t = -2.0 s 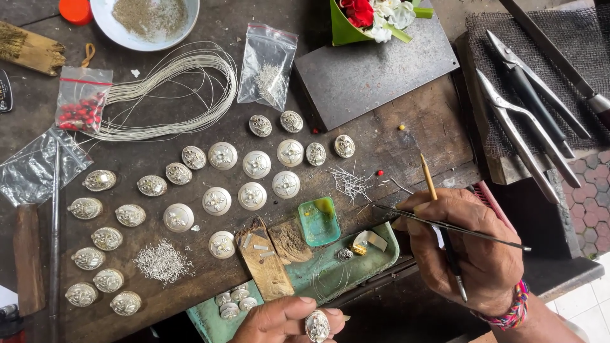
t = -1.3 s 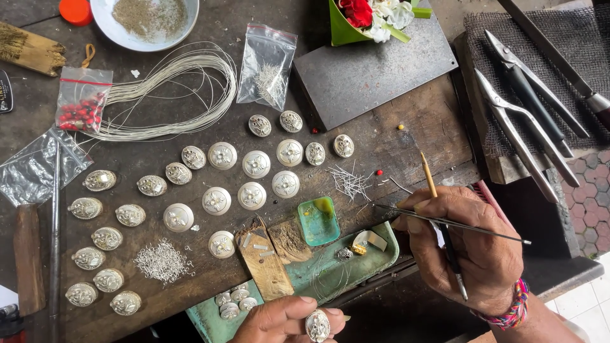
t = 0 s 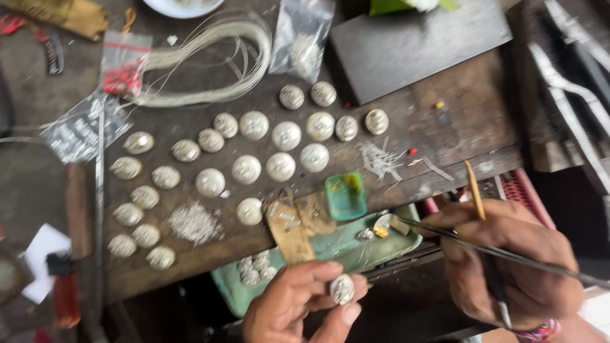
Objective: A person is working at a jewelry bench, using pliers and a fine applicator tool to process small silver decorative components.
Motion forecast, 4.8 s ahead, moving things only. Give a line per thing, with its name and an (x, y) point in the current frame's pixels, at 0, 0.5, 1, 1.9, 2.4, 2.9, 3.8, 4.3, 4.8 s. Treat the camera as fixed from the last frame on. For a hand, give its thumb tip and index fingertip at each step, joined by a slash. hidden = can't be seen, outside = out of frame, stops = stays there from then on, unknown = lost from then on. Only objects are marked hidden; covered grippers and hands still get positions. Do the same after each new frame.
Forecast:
metal tweezers: (500, 253) (459, 336) (451, 337) stops
fine applicator brush with yellow and black handle: (487, 244) (448, 311) (435, 311) stops
right hand: (458, 238)/(457, 244) (425, 327)/(426, 324) (412, 331)/(411, 325) (407, 329)/(403, 328) (410, 331)/(410, 325) (409, 329)/(411, 324) (415, 329)/(414, 322) (412, 329)/(414, 325) (416, 330)/(419, 317)

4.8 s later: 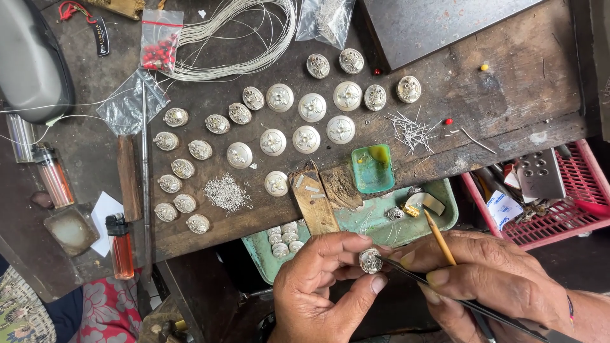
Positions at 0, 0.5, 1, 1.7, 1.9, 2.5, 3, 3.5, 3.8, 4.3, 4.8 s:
ornate oval silver bead: (371, 260) (350, 262) (337, 265) (327, 281) (327, 272) (310, 247) (313, 239) stops
metal tweezers: (473, 304) (514, 279) (539, 279) (522, 280) (528, 294) (436, 297) (382, 286) (369, 286) stops
fine applicator brush with yellow and black handle: (457, 276) (507, 267) (510, 264) (504, 267) (514, 273) (429, 263) (400, 267) (385, 266) stops
left hand: (381, 279)/(364, 246) (365, 278)/(346, 246) (350, 285)/(331, 250) (342, 296)/(322, 264) (340, 288)/(320, 255) (321, 259)/(302, 231) (319, 258)/(306, 226) (320, 254)/(306, 226) stops
right hand: (438, 297)/(442, 284) (473, 268)/(488, 258) (477, 251)/(501, 253) (467, 260)/(492, 253) (469, 267)/(487, 264) (397, 281)/(394, 263) (366, 293)/(364, 264) (351, 294)/(351, 264) (351, 293)/(353, 265) (347, 297)/(351, 269) (349, 300)/(350, 269)

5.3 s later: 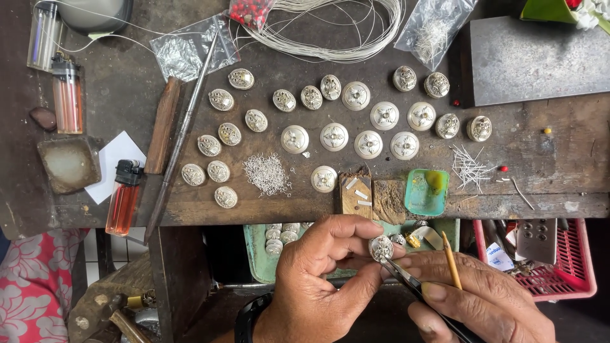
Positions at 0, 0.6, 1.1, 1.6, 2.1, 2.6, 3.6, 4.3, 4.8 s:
ornate oval silver bead: (380, 249) (382, 250) (383, 250) (383, 250) (391, 254) (325, 237) (386, 257) (405, 279) (416, 282)
metal tweezers: (437, 308) (439, 310) (443, 309) (444, 310) outside outside outside (606, 194) (574, 185)
fine applicator brush with yellow and black handle: (459, 291) (464, 293) (469, 291) (468, 292) outside outside outside outside (550, 307)
left hand: (384, 265)/(378, 231) (383, 264)/(380, 234) (386, 265)/(382, 234) (385, 265)/(383, 234) (403, 272)/(388, 239) (348, 256)/(322, 217) (402, 272)/(388, 240) (420, 300)/(403, 263) (426, 305)/(416, 266)
right hand: (404, 311)/(425, 283) (410, 319)/(430, 288) (415, 313)/(437, 285) (416, 314)/(435, 286) outside/(607, 253) outside/(596, 231) outside outside (486, 295)/(508, 277)

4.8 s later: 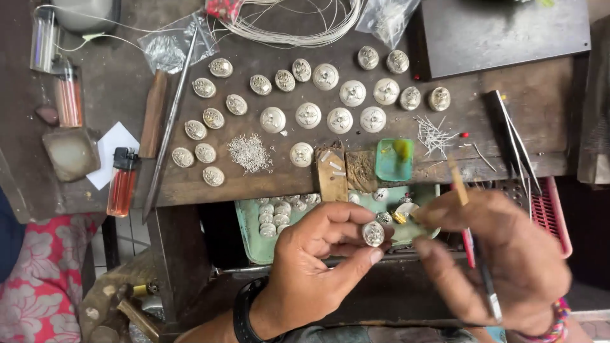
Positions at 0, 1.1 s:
fine applicator brush with yellow and black handle: (475, 238) (438, 243)
left hand: (381, 252)/(372, 220) (369, 248)/(366, 218)
right hand: (426, 235)/(442, 218) (394, 247)/(407, 229)

